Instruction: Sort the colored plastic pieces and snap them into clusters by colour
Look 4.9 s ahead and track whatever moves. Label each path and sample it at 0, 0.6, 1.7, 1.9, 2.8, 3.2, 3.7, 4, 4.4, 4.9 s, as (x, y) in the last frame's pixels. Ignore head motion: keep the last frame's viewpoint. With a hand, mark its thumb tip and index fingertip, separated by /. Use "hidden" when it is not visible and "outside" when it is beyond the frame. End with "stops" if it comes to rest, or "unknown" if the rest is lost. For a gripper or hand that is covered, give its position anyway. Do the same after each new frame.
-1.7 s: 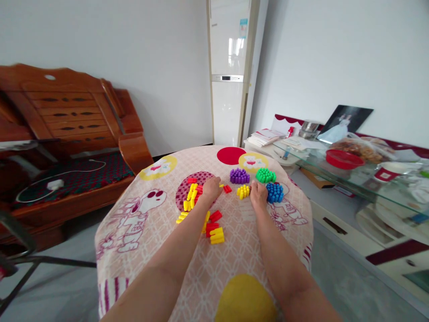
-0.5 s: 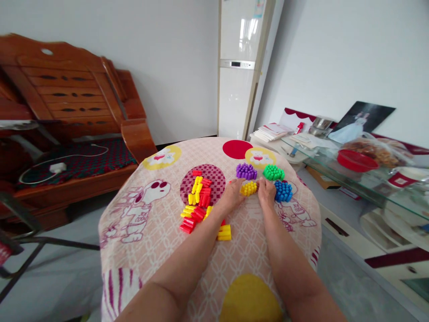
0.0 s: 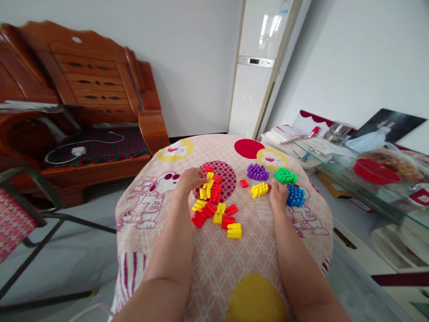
yellow plastic piece: (210, 176) (224, 177) (256, 183) (256, 184) hidden hidden hidden hidden hidden hidden
bunch of yellow plastic pieces: (204, 193) (204, 193) (204, 193) (204, 193) (204, 193) (212, 188) (253, 202) (253, 203) (260, 195) (261, 196)
left hand: (207, 180)/(204, 177) (220, 177)/(223, 172) (254, 179)/(260, 179) (253, 179)/(259, 179) (202, 191)/(202, 187) (211, 188)/(213, 186) (252, 202)/(255, 197) (249, 208)/(253, 204) (255, 198)/(258, 196) (254, 204)/(257, 205)

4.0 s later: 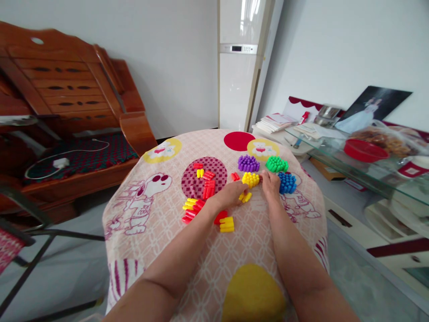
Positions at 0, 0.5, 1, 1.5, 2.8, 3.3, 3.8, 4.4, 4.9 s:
bunch of yellow plastic pieces: (245, 196) (251, 187) (253, 187) hidden hidden hidden hidden hidden hidden
yellow plastic piece: (190, 204) (190, 204) (190, 204) (190, 204) (241, 188) (245, 185) (246, 185) hidden hidden
left hand: (242, 201)/(246, 196) (247, 191)/(250, 188) (246, 196)/(250, 197) (249, 196)/(251, 198) (237, 183)/(238, 184) (243, 193)/(242, 182) (250, 191)/(242, 177) (242, 188)/(236, 172) (230, 213)/(237, 207)

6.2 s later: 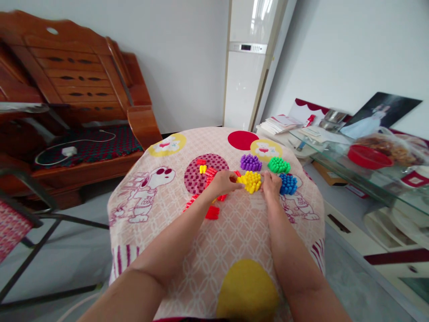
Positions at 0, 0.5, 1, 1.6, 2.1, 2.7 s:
left hand: (242, 187)/(237, 187) (244, 180)/(238, 188) (243, 180)/(241, 181) (237, 182)/(242, 184) (216, 170)/(221, 168) (202, 169)/(205, 165)

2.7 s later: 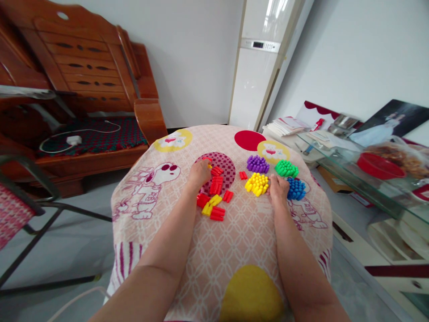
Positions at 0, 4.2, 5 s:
small yellow plastic piece: (209, 166) (242, 182) (246, 179)
left hand: (208, 168)/(211, 163) (239, 177)/(241, 177) (241, 175)/(245, 174)

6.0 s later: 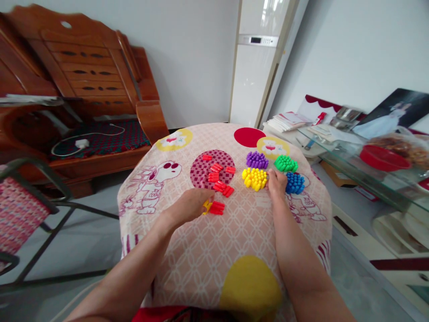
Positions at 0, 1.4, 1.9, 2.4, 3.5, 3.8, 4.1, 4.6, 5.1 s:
yellow plastic piece: (207, 207) (243, 179) hidden hidden hidden hidden hidden hidden hidden
left hand: (202, 205)/(210, 204) (211, 161)/(213, 155) (231, 176)/(234, 171) (230, 184)/(233, 181) (230, 187)/(233, 180) (214, 166)/(217, 157) (208, 161)/(211, 158) (203, 177)/(211, 175) (195, 205)/(199, 193)

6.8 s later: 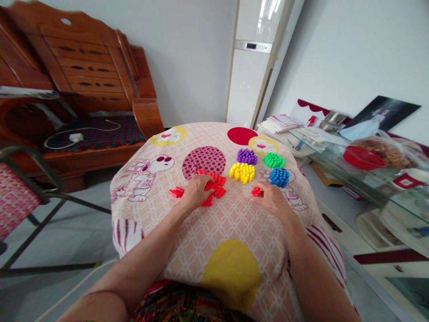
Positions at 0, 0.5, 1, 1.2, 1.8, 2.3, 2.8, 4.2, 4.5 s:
red plastic piece: (207, 201) (207, 201) (207, 201) (207, 201) (207, 201) (207, 201) (207, 201) (241, 191) (244, 193)
red plastic piece: (257, 191) (254, 193) (256, 193) (256, 194) (254, 194) stops
bunch of red plastic pieces: (217, 190) (222, 192) (248, 194) (249, 194) (247, 194) hidden hidden hidden hidden
red plastic piece: (176, 192) (176, 192) (176, 192) (176, 192) (176, 192) (176, 192) (187, 187) hidden hidden
left hand: (212, 189)/(213, 185) (220, 193)/(224, 186) (246, 193)/(248, 190) (249, 201)/(254, 190) (246, 202)/(250, 194) (195, 179)/(196, 175) (189, 185)/(192, 183) (237, 192)/(242, 192) (238, 194)/(245, 193)
right hand: (253, 198)/(251, 192) (251, 199)/(248, 192) (249, 200)/(247, 188) (251, 200)/(247, 189) (253, 203)/(247, 194) (249, 193)/(246, 188) (250, 193)/(248, 189) (252, 188)/(252, 196) (252, 188)/(254, 197)

